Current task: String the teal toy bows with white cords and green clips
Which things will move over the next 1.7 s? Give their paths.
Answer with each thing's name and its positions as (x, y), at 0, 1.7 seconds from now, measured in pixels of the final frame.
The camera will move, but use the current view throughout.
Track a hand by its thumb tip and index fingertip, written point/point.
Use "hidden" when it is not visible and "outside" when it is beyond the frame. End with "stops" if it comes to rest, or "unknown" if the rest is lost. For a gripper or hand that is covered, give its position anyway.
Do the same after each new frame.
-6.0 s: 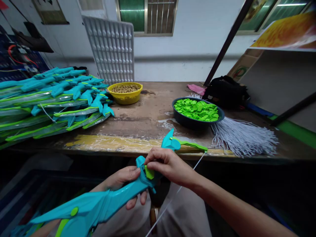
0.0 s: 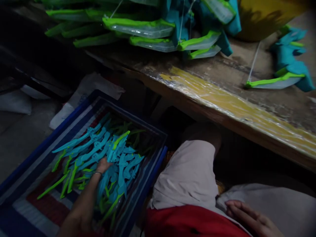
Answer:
left hand: (111, 161)/(109, 159) (118, 157)/(119, 160)

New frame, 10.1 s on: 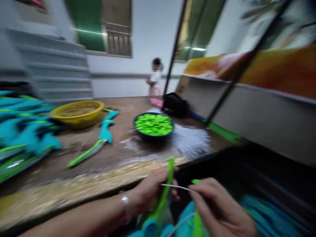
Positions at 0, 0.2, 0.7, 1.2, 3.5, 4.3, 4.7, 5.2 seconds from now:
teal toy bow with green limbs: (152, 224) (170, 213) (171, 212) (174, 213) outside hidden hidden hidden
white cord: hidden (201, 185) (198, 181) (198, 181) (143, 147) hidden hidden hidden
left hand: (170, 172)/(177, 174) (178, 175)/(186, 178) (179, 178)/(187, 181) (182, 179)/(190, 185) unknown

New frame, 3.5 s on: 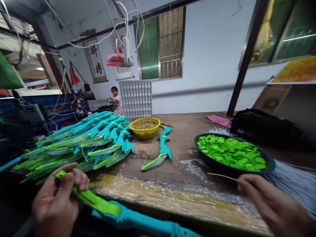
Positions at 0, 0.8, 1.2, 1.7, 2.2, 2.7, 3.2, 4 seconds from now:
teal toy bow with green limbs: (148, 225) (124, 213) (109, 211) (102, 208) (32, 216) (38, 222) (43, 217) (57, 188)
white cord: (230, 178) (67, 183) (87, 190) (83, 182) (35, 215) (32, 224) (37, 222) hidden
left hand: (74, 168)/(72, 165) (44, 171)/(69, 166) (63, 182)/(71, 183) (28, 198)/(67, 177) outside/(48, 206) (9, 211)/(54, 208) (18, 205)/(62, 206) (36, 183)/(63, 181)
right hand: (222, 181)/(225, 184) (84, 173)/(96, 186) (97, 186)/(99, 194) (87, 177)/(90, 190) (46, 203)/(53, 222) (42, 200)/(59, 220) (52, 201)/(61, 221) (40, 215)/(39, 179)

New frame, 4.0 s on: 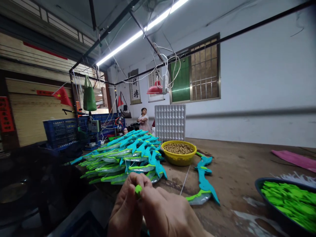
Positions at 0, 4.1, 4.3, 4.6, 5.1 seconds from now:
teal toy bow with green limbs: (139, 192) hidden (154, 188) (164, 204) (160, 206)
right hand: (144, 208)/(137, 181) (153, 183)/(155, 182) (161, 177)/(162, 182) (161, 173)/(167, 183) (166, 175)/(162, 182)

